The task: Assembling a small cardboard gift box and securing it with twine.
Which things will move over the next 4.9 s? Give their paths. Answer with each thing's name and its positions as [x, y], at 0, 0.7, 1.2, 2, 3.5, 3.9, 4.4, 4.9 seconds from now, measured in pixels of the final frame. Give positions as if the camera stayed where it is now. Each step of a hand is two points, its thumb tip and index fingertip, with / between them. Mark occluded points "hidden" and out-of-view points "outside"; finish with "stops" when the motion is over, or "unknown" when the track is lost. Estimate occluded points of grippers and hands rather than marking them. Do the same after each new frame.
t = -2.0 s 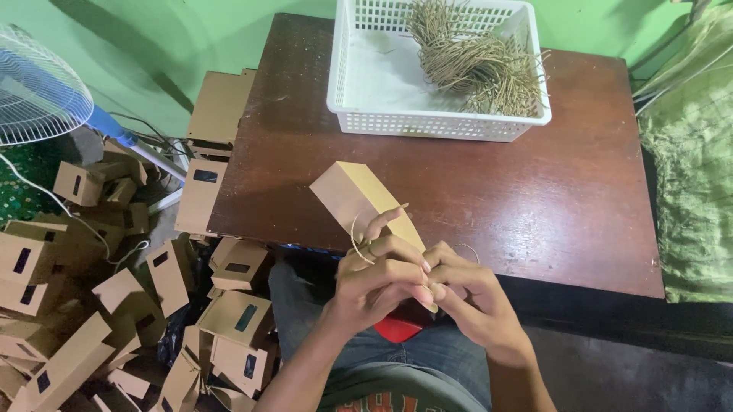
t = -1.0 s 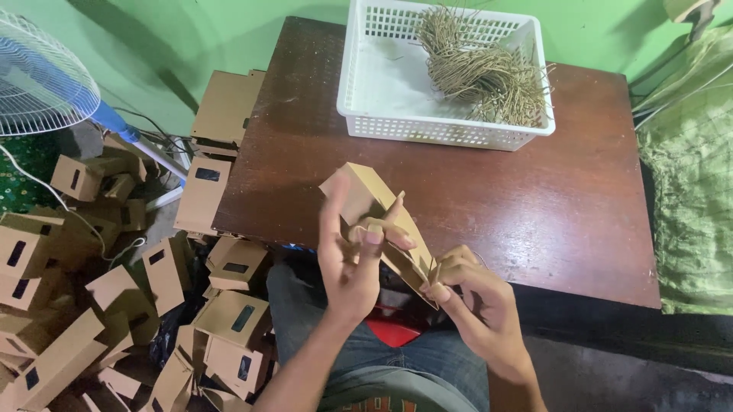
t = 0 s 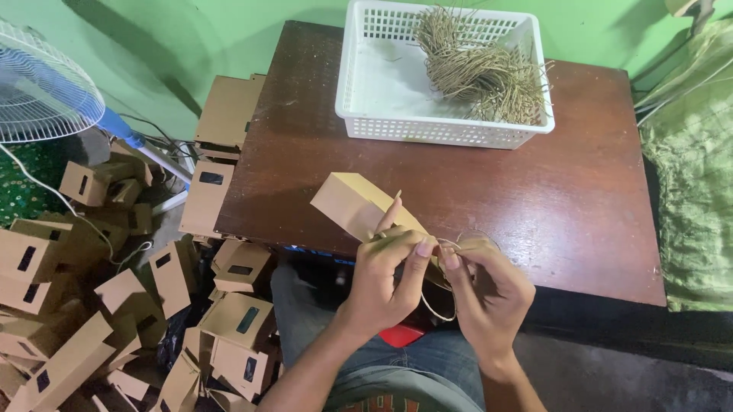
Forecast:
brown cardboard box with window: [371, 221] [374, 222] [375, 222] [375, 218] [392, 217] [394, 234] [411, 239] [434, 250]
piece of twine: [438, 311] [454, 316] [457, 315] [457, 292] [556, 284] [556, 305] [567, 284] [570, 242]
left hand: [428, 242]/[434, 259] [450, 256]/[454, 266] [456, 260]/[476, 260] [456, 283]/[458, 249] [401, 284]/[454, 262] [459, 308]/[436, 297] [396, 266]/[420, 258] [402, 242]/[399, 230]
right hand: [446, 254]/[445, 260] [460, 256]/[468, 240] [464, 255]/[468, 243] [469, 255]/[468, 254] [732, 287]/[718, 287] outside/[705, 311] outside [717, 238]/[713, 241]

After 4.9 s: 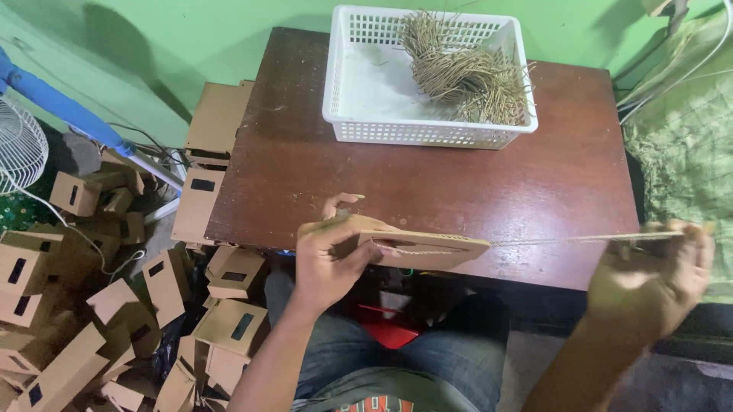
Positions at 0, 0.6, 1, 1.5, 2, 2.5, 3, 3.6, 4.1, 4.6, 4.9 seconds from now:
brown cardboard box with window: [421, 250] [428, 252] [428, 245] [421, 241] [421, 249] [421, 247] [410, 209] [400, 217] stops
piece of twine: [555, 239] [575, 252] [572, 243] [563, 247] [566, 251] [571, 249] [539, 245] [497, 273] stops
left hand: [390, 243]/[387, 231] [398, 245]/[392, 232] [402, 234]/[392, 229] [378, 233]/[383, 238] [377, 237]/[365, 226] [374, 240]/[376, 239] [394, 267]/[391, 269] [378, 273]/[385, 275] stops
right hand: [693, 231]/[690, 234] outside [728, 255]/[716, 258] [717, 256]/[701, 266] [714, 254]/[710, 256] [729, 258]/[724, 262] [675, 232]/[663, 237] [598, 261]/[588, 273] [602, 259]/[587, 267] [603, 260]/[608, 257] [599, 258]/[604, 251]

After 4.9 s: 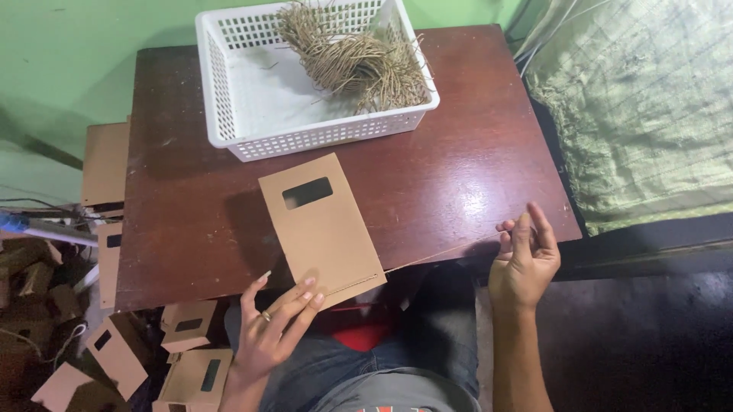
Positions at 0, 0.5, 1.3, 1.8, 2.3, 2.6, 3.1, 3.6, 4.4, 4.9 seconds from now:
brown cardboard box with window: [323, 230] [321, 235] [311, 236] [302, 231] [298, 237] stops
piece of twine: [435, 254] [437, 259] [431, 263] [422, 256] [465, 293] [472, 291] [466, 285] [465, 289] [428, 275] [426, 269]
left hand: [311, 296]/[322, 296] [311, 300]/[320, 300] [298, 300]/[307, 301] [329, 330]/[303, 299] [462, 297]/[465, 288] [467, 293]/[470, 289] [458, 289]/[463, 286] [457, 292]/[460, 287] [424, 268]/[430, 268] [423, 260]/[427, 278]
right hand: [523, 218]/[527, 209] [531, 222]/[529, 223] [524, 229]/[520, 235] [518, 241]/[516, 247] [493, 286]/[494, 288] [488, 281]/[490, 284] [491, 292]/[491, 271] [487, 276]/[483, 289] [443, 276]/[441, 280] [432, 272]/[429, 274]

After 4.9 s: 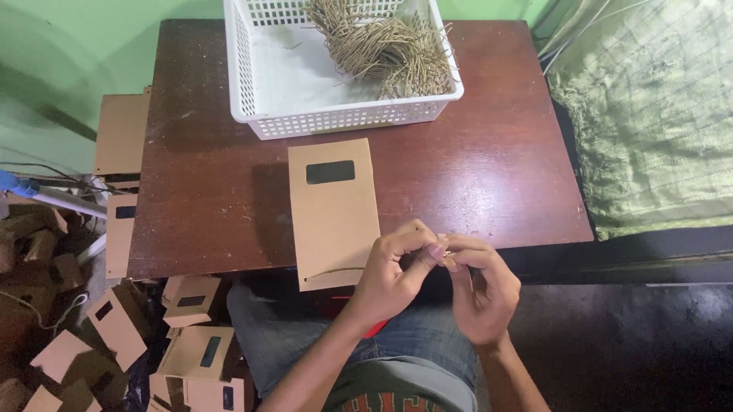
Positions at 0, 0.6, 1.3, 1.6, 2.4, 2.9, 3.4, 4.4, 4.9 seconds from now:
piece of twine: [444, 255] [445, 255] [451, 265] [440, 254] [443, 256] [440, 258] [442, 259] [436, 264] [432, 267]
left hand: [443, 246]/[444, 264] [442, 249]/[438, 269] [443, 260]/[448, 260] [431, 249]/[438, 245] [441, 262]/[442, 267] [436, 258]/[438, 268] [435, 265]/[430, 270] [425, 253]/[423, 266] [416, 248]/[413, 259]
right hand: [450, 258]/[447, 261] [456, 255]/[456, 259] [460, 245]/[452, 251] [447, 262]/[461, 246] [449, 259]/[449, 263] [445, 264]/[444, 267] [458, 258]/[446, 283] [449, 264]/[444, 287] [449, 277]/[445, 295]

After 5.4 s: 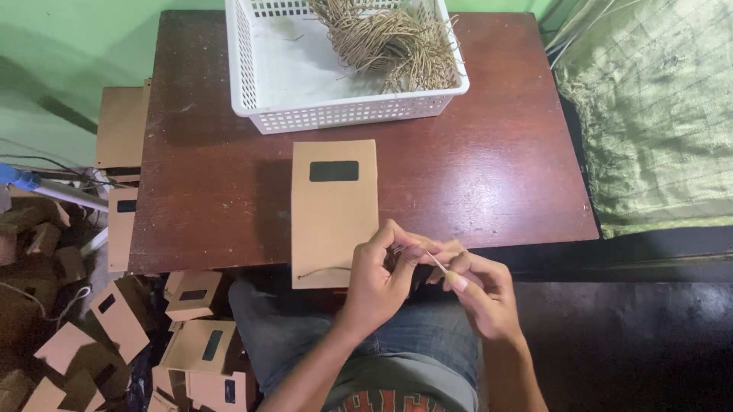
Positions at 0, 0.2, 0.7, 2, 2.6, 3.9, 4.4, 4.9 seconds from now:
brown cardboard box with window: [334, 213] [338, 205] [367, 224] [448, 255] [442, 228] [434, 239] [437, 242] [442, 237]
piece of twine: [436, 262] [441, 266] [491, 273] [463, 247] [469, 242] stops
left hand: [425, 248]/[418, 256] [437, 286]/[412, 249] [430, 306]/[433, 286] [399, 254]/[374, 261] [408, 282]/[391, 294] [408, 283]/[382, 291] [398, 273]/[368, 288] [418, 280]/[385, 291]
right hand: [452, 279]/[447, 292] [492, 281]/[480, 292] [571, 267]/[560, 269] [511, 283]/[499, 290] [527, 253]/[508, 255] [463, 269]/[446, 279] [499, 249]/[559, 246] [463, 262]/[491, 275]

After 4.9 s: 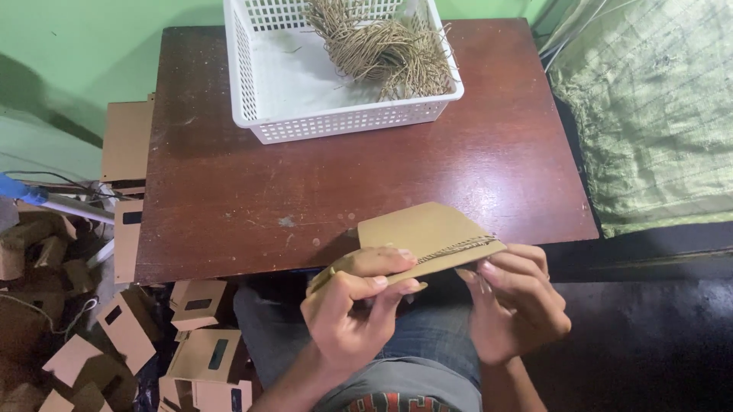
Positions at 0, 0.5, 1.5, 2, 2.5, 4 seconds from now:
brown cardboard box with window: [426, 240] [428, 243] [436, 267] [431, 267] [424, 262] [426, 272]
piece of twine: [464, 245] [461, 250] [447, 256] [443, 258] [433, 253] [444, 261]
left hand: [411, 283]/[379, 295] [407, 280]/[391, 288] [423, 260]/[424, 270] [414, 265]/[414, 273] [409, 267]/[411, 271] [390, 264]/[399, 248]
right hand: [458, 265]/[485, 277] [485, 254]/[484, 268] [466, 272]/[474, 275] [461, 268]/[471, 278] [456, 284]/[488, 292] [517, 295]/[499, 241]

